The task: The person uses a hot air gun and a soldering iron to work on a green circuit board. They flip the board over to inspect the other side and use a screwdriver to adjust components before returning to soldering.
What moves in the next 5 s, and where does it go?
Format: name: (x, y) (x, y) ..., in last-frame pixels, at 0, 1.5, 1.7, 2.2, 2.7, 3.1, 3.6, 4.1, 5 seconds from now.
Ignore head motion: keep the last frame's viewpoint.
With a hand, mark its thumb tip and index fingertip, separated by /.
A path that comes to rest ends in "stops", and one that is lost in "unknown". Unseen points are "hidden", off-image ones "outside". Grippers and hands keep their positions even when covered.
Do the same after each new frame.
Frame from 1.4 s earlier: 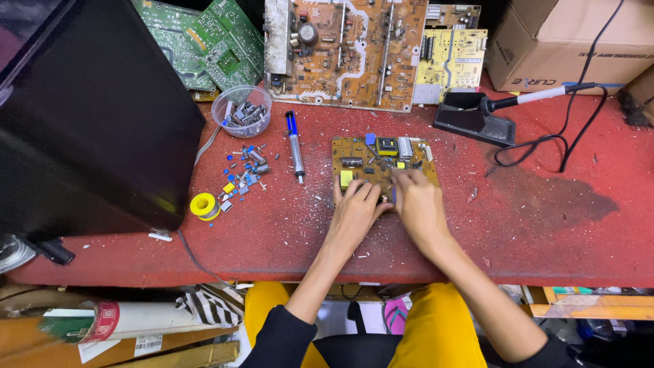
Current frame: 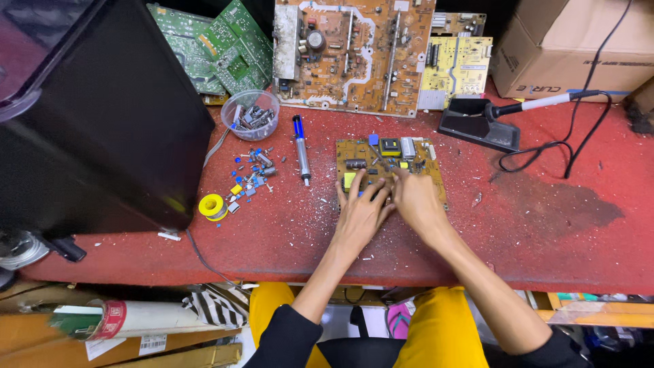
right hand: (399, 180)/(390, 173) (412, 171)/(406, 166) (402, 188)/(394, 174) (397, 166)/(392, 163) (402, 174)/(395, 169) (408, 176)/(398, 167) (396, 182)/(387, 173) (407, 169)/(399, 159) (400, 185)/(394, 173)

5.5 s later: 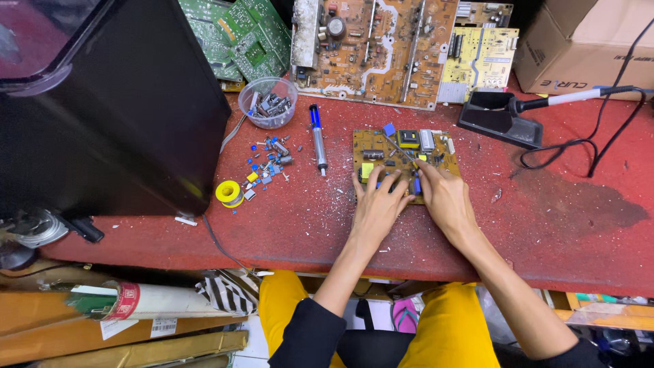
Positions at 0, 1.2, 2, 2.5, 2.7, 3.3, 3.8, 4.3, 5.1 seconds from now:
green and brown circuit board: (405, 165) (404, 167) (405, 164) (409, 164) (409, 164) (404, 166) (402, 166) (404, 169) (424, 92)
yellow and black screwdriver: (413, 163) (474, 154) (474, 154) (474, 154) (474, 158) (421, 156) (420, 152) (495, 175) (514, 172)
left hand: (414, 195)/(406, 185) (387, 134)/(384, 130) (389, 129)/(378, 113) (379, 116)/(365, 104) (365, 128)/(359, 111) (387, 172)/(373, 155) (384, 169)/(374, 157) (371, 146)/(347, 147) (386, 85)/(389, 80)
right hand: (421, 172)/(413, 162) (427, 150)/(424, 137) (428, 155)/(431, 138) (478, 157)/(490, 150) (475, 171)/(481, 167) (424, 168)/(422, 163) (425, 159)/(423, 152) (492, 191)/(500, 177) (510, 187)/(519, 175)

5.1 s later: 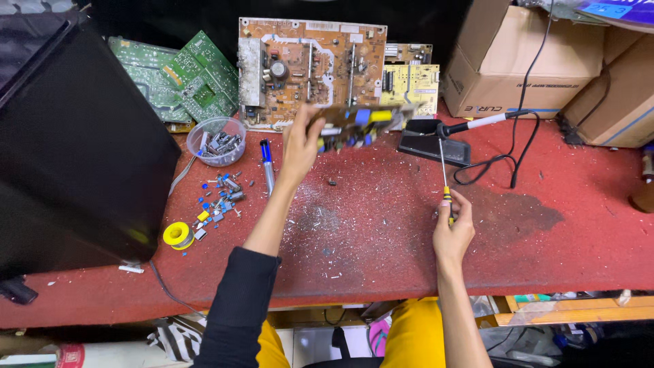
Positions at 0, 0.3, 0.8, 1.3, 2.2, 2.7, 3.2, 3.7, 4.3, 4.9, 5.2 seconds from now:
green and brown circuit board: (360, 125) (344, 173) (349, 179) stops
yellow and black screwdriver: (447, 190) (447, 192) (443, 192) (407, 213) stops
blue and silver desoldering pump: (268, 170) (268, 170) (268, 170) (268, 170) (272, 173) (239, 163) (248, 172) (238, 173) (289, 165) stops
black and white soldering iron: (470, 125) (470, 125) (470, 125) (470, 125) (515, 139) (420, 166) (401, 183) stops
left hand: (322, 122)/(324, 117) (299, 178)/(306, 183) (307, 201)/(297, 193) (314, 205)/(299, 192) (280, 163)/(258, 156) (214, 149)/(236, 150) (202, 157)/(246, 173) (223, 159)/(227, 162) (284, 154)/(288, 153) (302, 164)/(294, 156) (301, 163)/(294, 156)
right hand: (447, 203)/(452, 192) (447, 204)/(452, 194) (442, 204)/(448, 194) (425, 212)/(430, 209) (540, 143)/(541, 144) (446, 162)/(437, 162) (417, 179)/(417, 178) (421, 176)/(420, 178) (416, 173)/(413, 176) (404, 176)/(411, 175) (403, 176)/(410, 177)

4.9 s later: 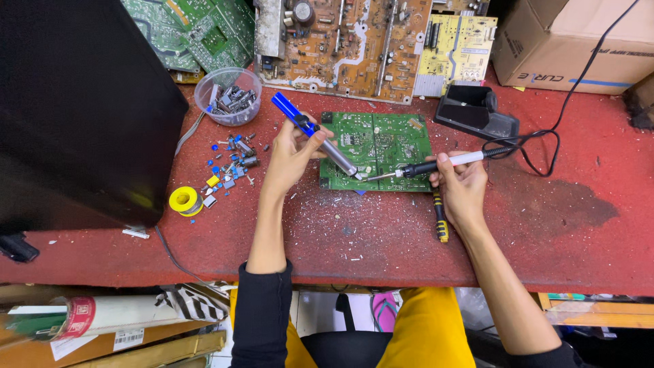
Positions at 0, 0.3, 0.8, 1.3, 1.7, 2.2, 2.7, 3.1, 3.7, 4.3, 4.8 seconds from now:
black and white soldering iron: (439, 164) (440, 164) (442, 165) (441, 166) (439, 158) (437, 152) (438, 153) (438, 152) (435, 147) (437, 151) (443, 150)
left hand: (326, 132)/(317, 122) (326, 132)/(317, 122) (325, 132)/(316, 122) (329, 135)/(319, 124) (330, 135)/(319, 124) (329, 134)/(318, 123) (322, 131)/(312, 120) (323, 131)/(312, 121) (314, 127)/(305, 111) (321, 130)/(314, 111) (330, 137)/(327, 116)
right hand: (442, 153)/(449, 153) (440, 153)/(447, 154) (444, 153)/(450, 155) (440, 155)/(448, 154) (437, 148)/(447, 145) (435, 141)/(444, 137) (438, 141)/(447, 139) (438, 141)/(447, 138) (433, 135)/(443, 133) (436, 137)/(449, 135) (446, 136)/(454, 136)

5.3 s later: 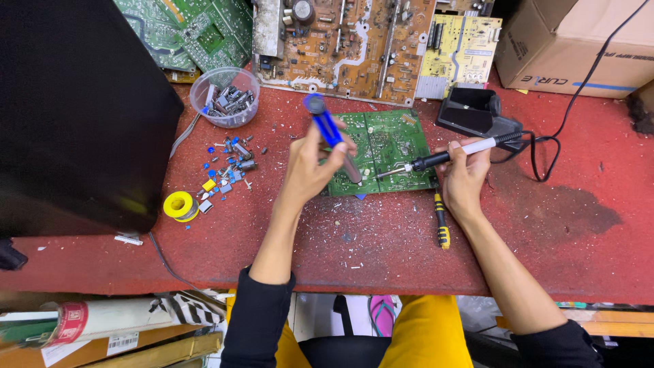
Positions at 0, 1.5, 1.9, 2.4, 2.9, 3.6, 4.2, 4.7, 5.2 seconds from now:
blue and silver desoldering pump: (333, 138) (278, 130) (277, 130) (277, 130) (246, 128) (263, 130) (270, 137) (265, 136) (262, 137)
black and white soldering iron: (451, 154) (409, 141) (427, 145) (427, 149) (393, 142) (435, 152) (440, 158) (441, 163) (439, 207)
left hand: (346, 144)/(343, 126) (277, 121)/(271, 109) (276, 122)/(269, 109) (276, 123)/(270, 110) (233, 120)/(228, 109) (244, 119)/(241, 108) (246, 120)/(254, 117) (240, 118)/(250, 117) (229, 118)/(247, 120)
right hand: (453, 142)/(463, 140) (387, 149)/(400, 133) (412, 145)/(431, 132) (415, 149)/(432, 137) (370, 155)/(377, 140) (433, 143)/(442, 140) (444, 144)/(453, 144) (443, 150)/(453, 150) (431, 206)/(441, 204)

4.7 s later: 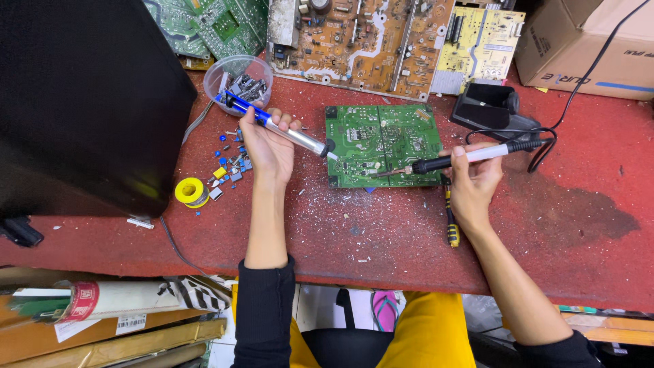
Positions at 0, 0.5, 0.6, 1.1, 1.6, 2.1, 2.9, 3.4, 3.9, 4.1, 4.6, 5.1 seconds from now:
blue and silver desoldering pump: (278, 126) (275, 127) (274, 128) (274, 139) (283, 125) (320, 126) (338, 130) (361, 136) (310, 121) (310, 120) (308, 119) (281, 123)
black and white soldering iron: (455, 159) (451, 204) (450, 208) (455, 208) (454, 208) (452, 210) (452, 204) (471, 205) (458, 200) (456, 199) (459, 177) (461, 184)
left hand: (253, 107)/(263, 106) (243, 107)/(260, 109) (233, 107)/(260, 110) (213, 117)/(258, 140) (259, 107)/(270, 110) (322, 115)/(324, 101) (350, 139)/(345, 118) (376, 148)/(371, 133) (314, 117)/(312, 105) (316, 117)/(313, 107) (306, 111)/(306, 104) (237, 106)/(264, 107)
right hand: (457, 147)/(468, 147) (443, 203)/(453, 201) (442, 209)/(453, 205) (447, 204)/(456, 202) (448, 205)/(457, 203) (446, 206)/(454, 206) (451, 201)/(457, 203) (473, 200)/(479, 203) (456, 197)/(463, 196) (455, 195)/(460, 193) (456, 176)/(459, 171) (457, 181)/(462, 180)

